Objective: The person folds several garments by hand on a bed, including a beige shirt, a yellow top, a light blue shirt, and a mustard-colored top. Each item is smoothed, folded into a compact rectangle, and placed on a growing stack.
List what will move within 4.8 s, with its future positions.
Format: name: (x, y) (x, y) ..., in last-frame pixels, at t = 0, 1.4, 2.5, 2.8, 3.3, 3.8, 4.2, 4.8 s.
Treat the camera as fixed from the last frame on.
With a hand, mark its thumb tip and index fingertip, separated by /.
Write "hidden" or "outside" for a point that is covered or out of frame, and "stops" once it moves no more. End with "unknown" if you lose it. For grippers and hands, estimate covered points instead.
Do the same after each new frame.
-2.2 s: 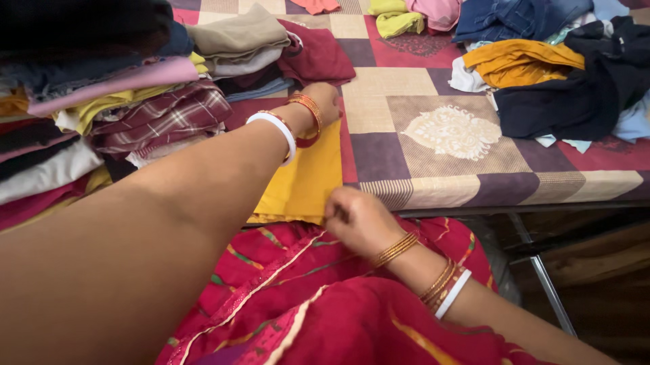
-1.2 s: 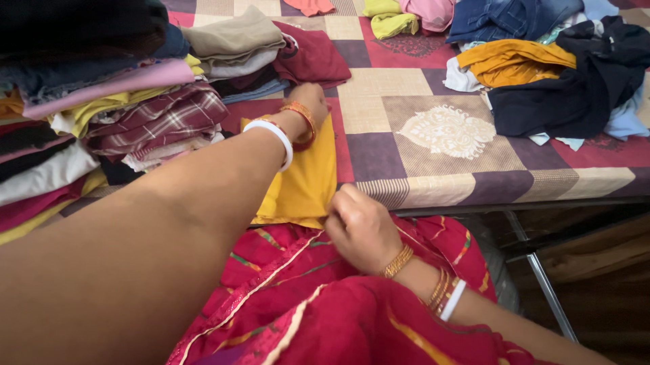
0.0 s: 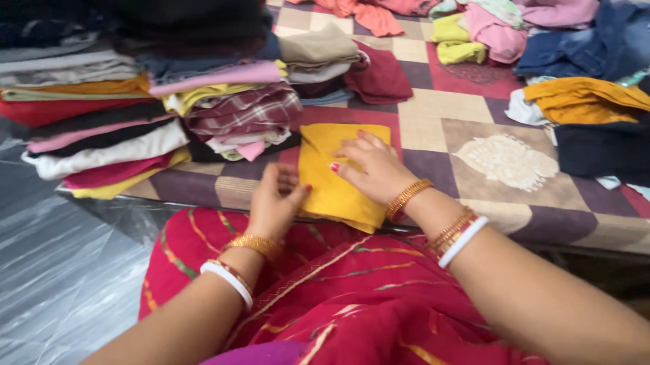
folded yellow top: (341, 174) (347, 180) outside (302, 42) (323, 47) stops
dark navy garment: (607, 150) (607, 150) (607, 150) (607, 150) (607, 150) (607, 150) (620, 124) outside
left hand: (307, 188)/(294, 174) (349, 170)/(334, 141) (318, 148)/(316, 139) (318, 151)/(316, 144) (322, 155)/(319, 149) (352, 156)/(347, 139) (356, 154)/(353, 141) (352, 154)/(347, 143)
right hand: (338, 171)/(337, 157) (378, 168)/(392, 162) outside (343, 40)/(342, 26) (386, 83)/(392, 73) (510, 143)/(518, 138) (573, 152)/(582, 146) (541, 130)/(537, 137)

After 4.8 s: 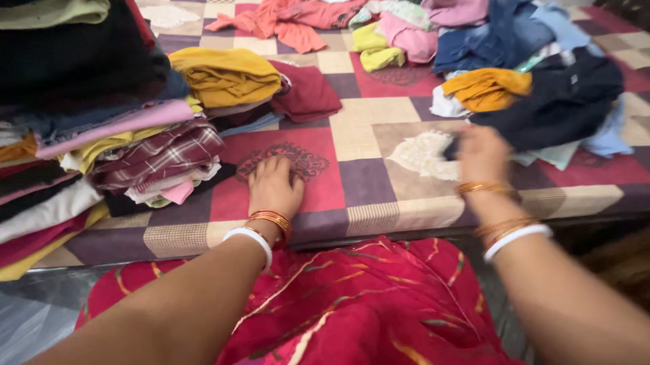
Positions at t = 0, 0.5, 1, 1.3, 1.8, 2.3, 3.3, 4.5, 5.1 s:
dark navy garment: (554, 106) (394, 287) (385, 302) (406, 298) (387, 296) outside (401, 224) (421, 180) (430, 177)
mustard-orange top: (487, 87) (487, 87) (487, 87) (487, 87) (487, 87) (487, 87) (521, 95) (486, 168) (486, 168)
light blue T-shirt: (607, 132) (607, 132) (607, 132) (607, 132) (607, 132) (607, 132) (607, 132) (599, 123) (532, 90)
left hand: (296, 177)/(290, 167) (300, 186)/(307, 184) (346, 272)/(335, 259) (346, 238)/(332, 232) (344, 226)/(330, 206) (357, 204)/(346, 177) (361, 166)/(351, 166) (374, 168)/(369, 154) (374, 166)/(370, 151)
right hand: (466, 130)/(464, 137) (260, 238)/(258, 246) (399, 167)/(408, 163) (390, 184)/(408, 165) (375, 188)/(376, 185) (368, 193)/(377, 186) (476, 113)/(472, 114) (582, 131)/(588, 122) (388, 158)/(394, 150)

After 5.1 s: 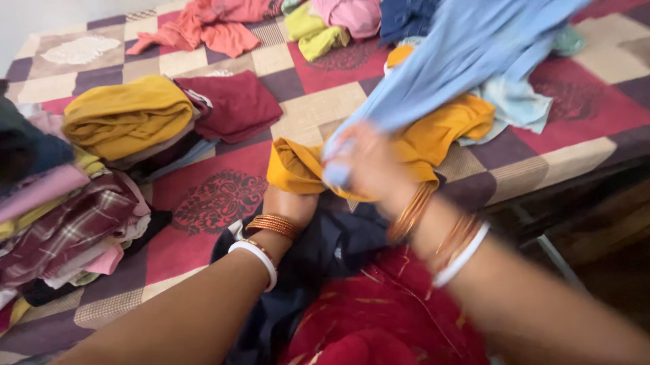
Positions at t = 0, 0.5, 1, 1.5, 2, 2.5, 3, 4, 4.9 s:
dark navy garment: (325, 241) (307, 287) outside outside (62, 352) stops
light blue T-shirt: (462, 66) (408, 130) outside (288, 233) (294, 200) outside hidden outside (322, 318)
left hand: (322, 177)/(314, 160) (316, 193)/(307, 176) (256, 255)/(267, 251) (185, 172)/(187, 155) (279, 217)/(254, 178) (194, 239)/(197, 206) unknown
right hand: (340, 159)/(345, 149) (373, 171)/(377, 173) (173, 348)/(174, 332) (395, 171)/(406, 163) (381, 136)/(383, 108) (188, 280)/(192, 252) unknown

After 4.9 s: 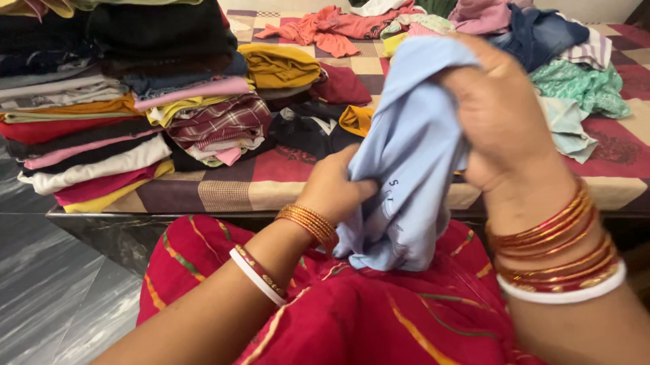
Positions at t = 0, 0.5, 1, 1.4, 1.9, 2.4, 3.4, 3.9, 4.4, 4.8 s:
light blue T-shirt: (406, 162) (435, 151) (359, 143) (368, 151) (362, 153) (374, 151) (389, 181) (346, 155) (365, 142) (370, 143)
left hand: (379, 186)/(373, 152) (238, 165)/(240, 155) (231, 96)/(223, 93) (301, 207)/(300, 215) (294, 195)/(295, 196) (334, 217)/(337, 215) (287, 265)/(292, 245) (239, 192)/(248, 192) (269, 192)/(245, 183) (277, 187)/(290, 193)

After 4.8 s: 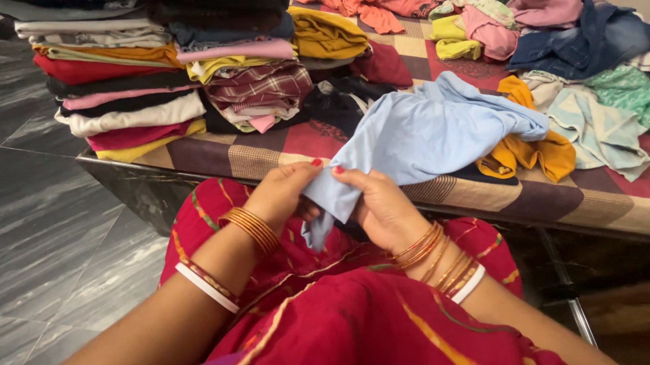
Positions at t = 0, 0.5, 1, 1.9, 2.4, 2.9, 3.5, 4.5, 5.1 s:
light blue T-shirt: (416, 137) (417, 138) (405, 140) (413, 143) (424, 140) (308, 141) (298, 164) (272, 170) (267, 176)
left hand: (314, 170)/(326, 178) (339, 201)/(347, 162) (302, 194)/(309, 148) (271, 130)/(279, 128) (305, 160)/(297, 127) (107, 101)/(115, 99) (36, 156)/(64, 143) (39, 157)/(62, 153) (46, 161)/(67, 155)
right hand: (339, 170)/(329, 172) (379, 167)/(357, 159) (359, 165)/(343, 154) (313, 154)/(323, 126) (313, 126)/(311, 121) (382, 165)/(389, 156) (448, 130)/(465, 115) (402, 108)/(415, 110) (372, 109)/(368, 88)

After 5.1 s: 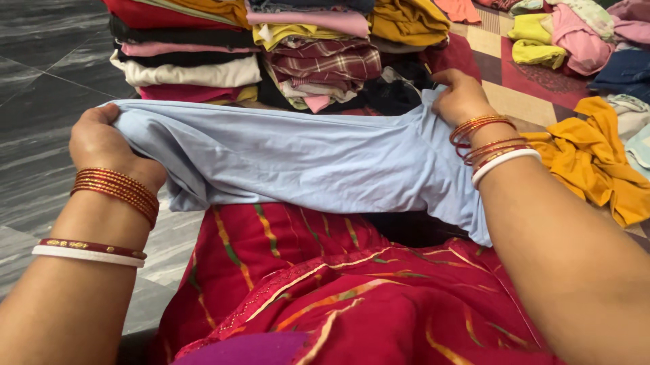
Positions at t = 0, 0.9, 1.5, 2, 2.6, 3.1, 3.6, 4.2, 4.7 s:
light blue T-shirt: (315, 157) (310, 158) (323, 132) (334, 108) (491, 8) (472, 186) (436, 187) (398, 162) (395, 126)
left hand: (111, 103)/(130, 100) (109, 103)/(123, 104) (76, 48)/(87, 49) unknown
right hand: (436, 106)/(436, 83) (443, 94)/(447, 94) (527, 95)/(534, 88) (646, 127)/(634, 125) outside (641, 201)/outside (501, 132)/(495, 123) (526, 129)/(525, 140) outside

